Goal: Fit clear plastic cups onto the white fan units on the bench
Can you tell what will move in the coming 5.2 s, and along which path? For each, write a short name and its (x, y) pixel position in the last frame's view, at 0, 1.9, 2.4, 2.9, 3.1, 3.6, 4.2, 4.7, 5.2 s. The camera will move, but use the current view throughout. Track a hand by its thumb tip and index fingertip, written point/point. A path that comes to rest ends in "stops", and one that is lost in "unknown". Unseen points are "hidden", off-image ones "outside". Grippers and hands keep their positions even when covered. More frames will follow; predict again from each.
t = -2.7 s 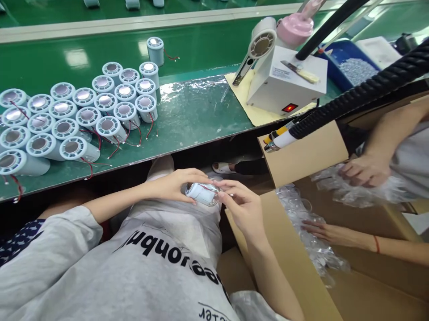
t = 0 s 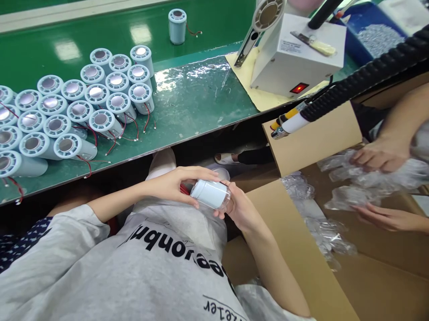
white cylindrical fan unit: (210, 193) hidden (145, 26) stops
white cylindrical fan unit: (142, 59) (142, 59) (148, 57) (161, 54) (187, 174) (189, 186) (193, 172) (201, 179) (203, 186)
clear plastic cup: (215, 195) hidden (147, 32) stops
clear plastic cup: hidden hidden hidden (279, 192) (223, 181) (210, 173) (212, 180) (205, 181) (209, 188)

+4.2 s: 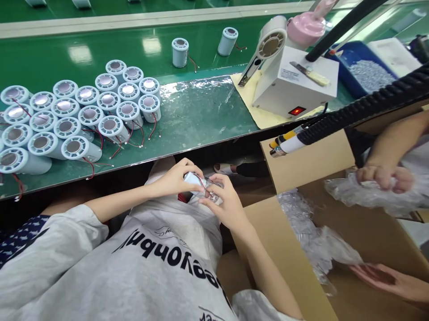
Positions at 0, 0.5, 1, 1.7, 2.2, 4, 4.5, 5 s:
white cylindrical fan unit: (194, 182) (201, 190) (203, 196) (204, 200) (207, 196) (215, 170) (177, 168) (181, 176)
clear plastic cup: (211, 191) (205, 191) (209, 199) (209, 203) (213, 200) hidden hidden hidden
left hand: (204, 192)/(204, 181) (201, 205)/(212, 181) (198, 215)/(217, 184) (196, 220)/(218, 191) (199, 214)/(219, 182) (230, 164)/(232, 167) (188, 161)/(192, 160) (192, 164)/(189, 172)
right hand: (202, 194)/(204, 197) (210, 197)/(209, 194) (209, 212)/(213, 192) (217, 205)/(215, 193) (225, 191)/(215, 192) (365, 303)/(353, 296) (279, 185)/(278, 183) unknown

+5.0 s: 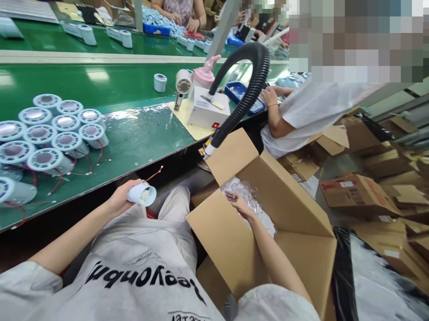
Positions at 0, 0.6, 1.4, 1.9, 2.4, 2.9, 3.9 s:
white cylindrical fan unit: (142, 194) (150, 203) (154, 187) (172, 197) (179, 200) (171, 199) (174, 203)
clear plastic cup: hidden (173, 189) (158, 188) (175, 196) (184, 200) (176, 199) (176, 203)
left hand: (146, 180)/(146, 188) (157, 194)/(157, 197) (153, 200)/(165, 177) (167, 214)/(181, 183) (177, 219)/(187, 187) (165, 217)/(179, 188) (167, 217)/(178, 187)

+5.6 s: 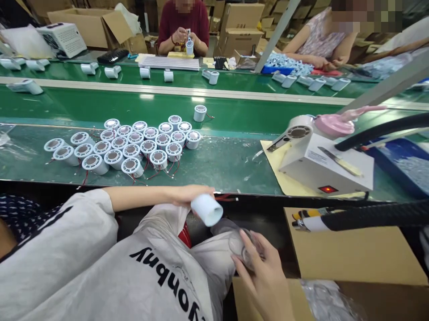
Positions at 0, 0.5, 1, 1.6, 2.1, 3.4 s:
white cylindrical fan unit: (206, 210) (220, 234) (232, 238) (236, 244) (236, 249) (235, 248)
clear plastic cup: (243, 247) (240, 234) (235, 241) (239, 248) (239, 253) (237, 253)
left hand: (217, 190)/(212, 206) (227, 232)/(229, 235) (223, 254)/(241, 232) (225, 262)/(251, 236) (222, 264)/(251, 242) (223, 260)/(246, 233)
right hand: (241, 253)/(239, 235) (236, 241)/(230, 239) (248, 236)/(244, 250) (235, 261)/(242, 242) (246, 258)/(244, 244) (230, 267)/(235, 248)

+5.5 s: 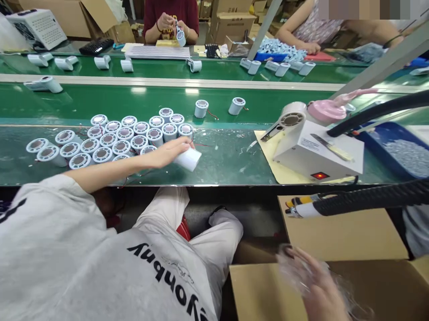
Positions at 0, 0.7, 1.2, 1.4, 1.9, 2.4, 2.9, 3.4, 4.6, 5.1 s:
white cylindrical fan unit: (188, 158) (220, 225) (229, 230) (228, 232) (230, 238) (230, 241) (232, 245) (233, 240) hidden (199, 107)
clear plastic cup: (293, 269) (239, 234) (233, 234) (233, 236) (235, 241) (236, 245) (238, 250) (239, 244) hidden (199, 110)
left hand: (192, 147)/(194, 153) (226, 239)/(228, 226) (222, 243)/(237, 220) (220, 246)/(239, 220) (218, 254)/(243, 229) (216, 256)/(243, 233) (215, 258)/(245, 237) (221, 254)/(240, 228) unknown
right hand: (297, 273)/(287, 248) (225, 235)/(227, 246) (233, 242)/(234, 237) (228, 248)/(232, 234) (232, 254)/(238, 234) (243, 246)/(237, 234) (253, 238)/(229, 239) (234, 261)/(241, 229) (330, 284)/(327, 293) unknown

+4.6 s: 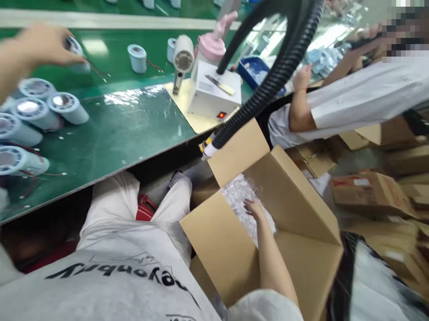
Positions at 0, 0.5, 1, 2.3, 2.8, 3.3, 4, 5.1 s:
white cylindrical fan unit: (23, 161) (23, 161) (59, 168) (154, 207) (153, 208) (154, 214) (155, 217) (196, 164)
clear plastic cup: hidden hidden (212, 196) (161, 206) (161, 209) (162, 213) (163, 217) (199, 168)

